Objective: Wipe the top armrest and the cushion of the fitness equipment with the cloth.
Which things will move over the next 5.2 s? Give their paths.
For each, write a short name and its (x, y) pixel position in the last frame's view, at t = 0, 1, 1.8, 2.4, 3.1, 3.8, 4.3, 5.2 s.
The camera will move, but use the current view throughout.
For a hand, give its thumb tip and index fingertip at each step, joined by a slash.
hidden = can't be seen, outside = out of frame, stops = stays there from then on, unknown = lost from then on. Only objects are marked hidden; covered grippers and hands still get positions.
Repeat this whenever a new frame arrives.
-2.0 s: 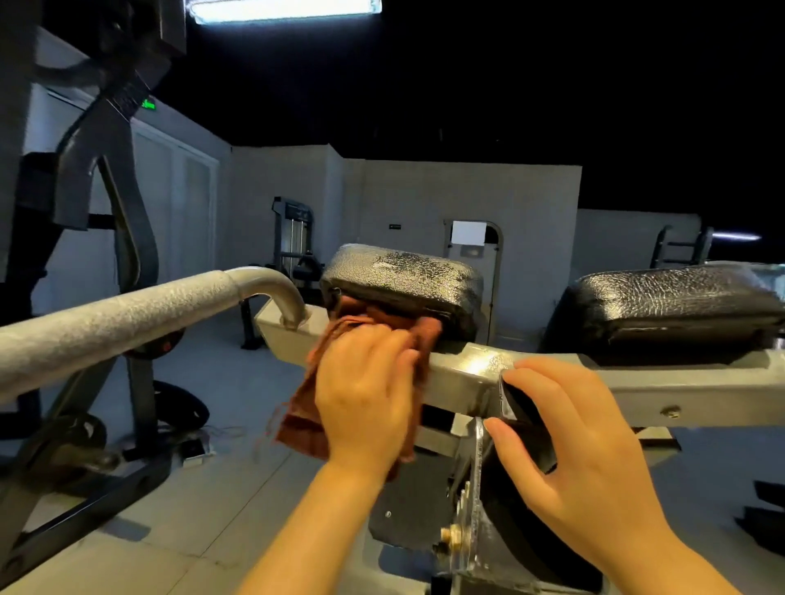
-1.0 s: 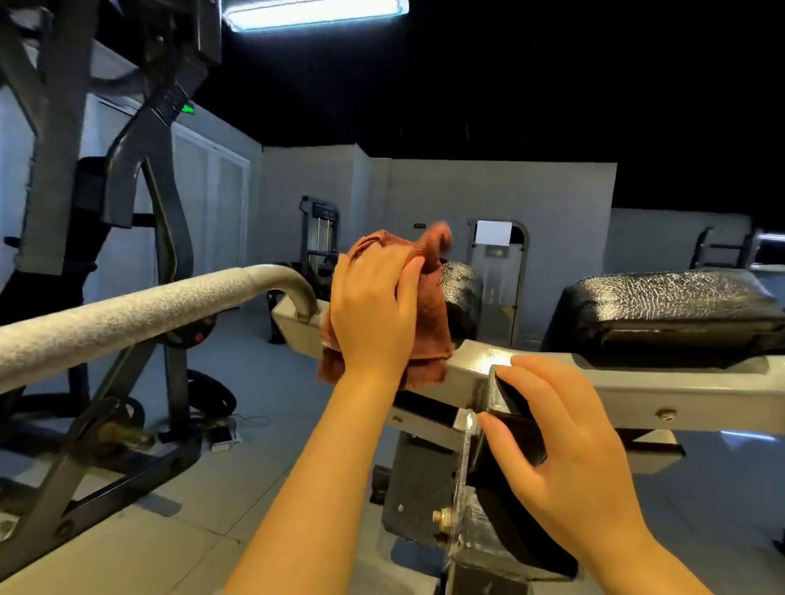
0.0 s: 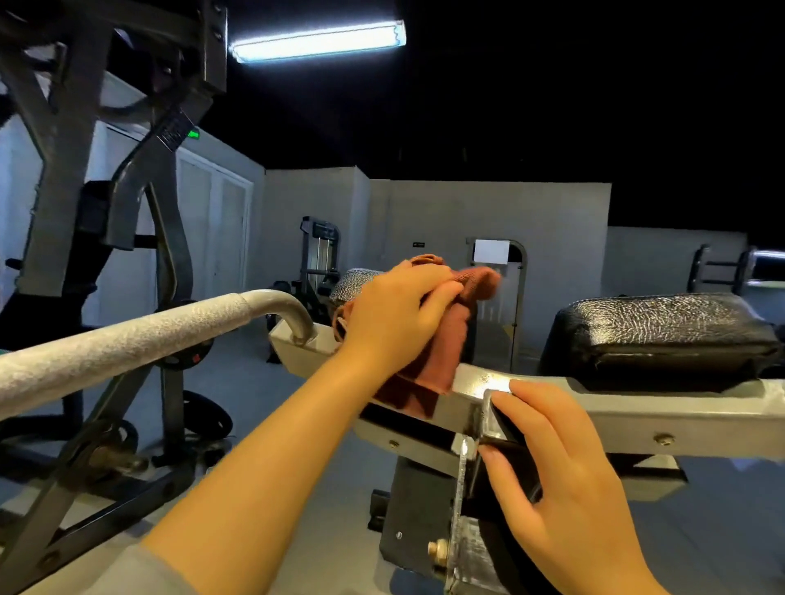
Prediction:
reddish-brown cloth: (435, 337) (422, 326) (472, 339) (401, 334) (383, 322) (459, 355) outside hidden
left hand: (451, 276)/(455, 280) (439, 264)/(443, 262) (497, 298)/(489, 303) (396, 281)/(398, 272) (382, 259)/(388, 256) (471, 302)/(470, 295) (471, 567)/(498, 560) unknown
right hand: (484, 446)/(492, 387) (486, 444)/(494, 387) (488, 445)/(495, 388) (491, 444)/(493, 388) (494, 441)/(494, 387) (496, 441)/(498, 392) outside unknown

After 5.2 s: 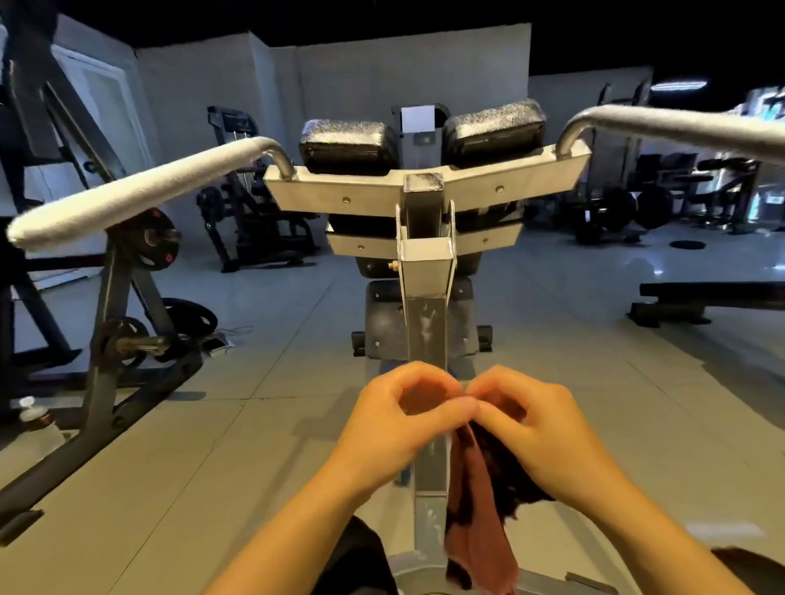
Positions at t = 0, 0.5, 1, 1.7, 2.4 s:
reddish-brown cloth: (481, 497) (423, 427) (422, 402) (428, 420) (449, 423)
left hand: (473, 399)/(470, 394) (414, 389)/(424, 386) (395, 383)/(405, 374) (399, 390)/(404, 388) (416, 384)/(426, 386)
right hand: (461, 403)/(459, 409) (438, 412)/(437, 413) (445, 378)/(438, 377) (450, 394)/(447, 393) (471, 376)/(467, 379)

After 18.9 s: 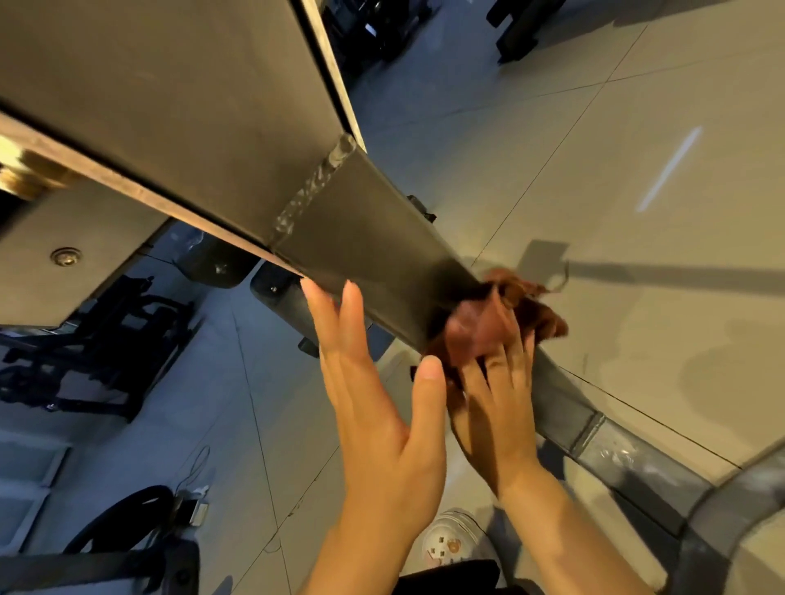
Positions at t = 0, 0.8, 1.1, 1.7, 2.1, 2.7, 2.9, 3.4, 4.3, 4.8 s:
reddish-brown cloth: (491, 321) (628, 453) (690, 488) (636, 455) (660, 479) (682, 530) (730, 483) outside outside (763, 481)
left hand: (427, 357)/(349, 284) (584, 514)/(578, 445) (581, 521)/(568, 469) (505, 484)/(510, 429) (571, 551)/(585, 480) outside/(621, 550) outside/(683, 558) outside/(657, 558) outside/(660, 575) outside/(657, 578)
right hand: (439, 363)/(450, 313) (621, 464)/(617, 436) (656, 531)/(647, 487) (628, 512)/(613, 464) (653, 523)/(646, 497) outside (706, 524)/(709, 482) (757, 451)/(766, 409) outside (684, 480)/(689, 447)

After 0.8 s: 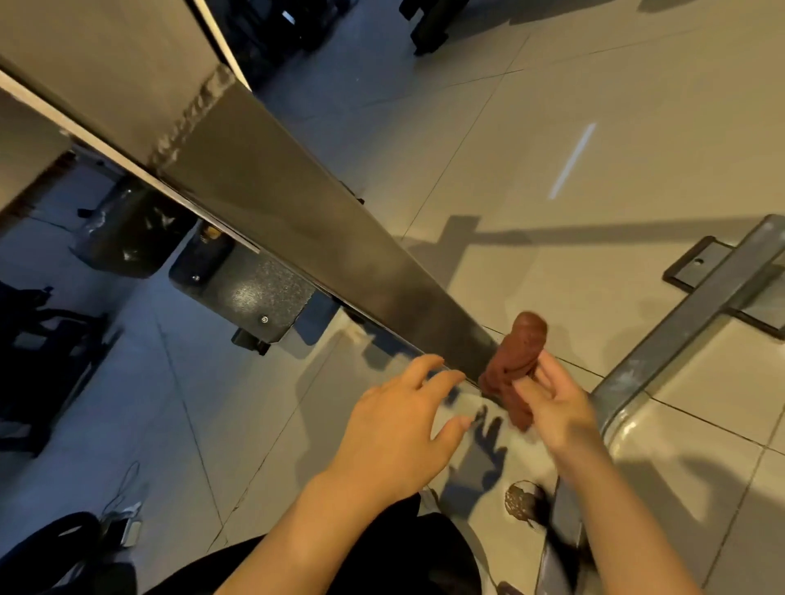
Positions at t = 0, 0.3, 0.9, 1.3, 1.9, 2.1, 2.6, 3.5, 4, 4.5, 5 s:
reddish-brown cloth: (513, 364) (570, 397) (534, 382) (549, 395) (567, 431) (598, 388) (662, 327) (738, 273) (620, 382) (733, 261) (699, 311)
left hand: (473, 409)/(470, 359) (472, 415)/(466, 383) (419, 408)/(421, 362) (468, 445)/(479, 388) (513, 488)/(515, 449) (570, 490)/(562, 447) (587, 501)/(549, 458) (581, 500)/(554, 472) (582, 501)/(552, 475) (600, 510)/(561, 488) (587, 488)/(555, 478)
right hand: (510, 375)/(503, 351) (547, 434)/(541, 404) (529, 429)/(517, 393) (544, 429)/(540, 412) (561, 504)/(572, 485) (582, 422)/(586, 393) (613, 358)/(620, 327) (689, 265)/(693, 247) (566, 392)/(572, 368) (672, 270)/(677, 249) (645, 332)/(639, 306)

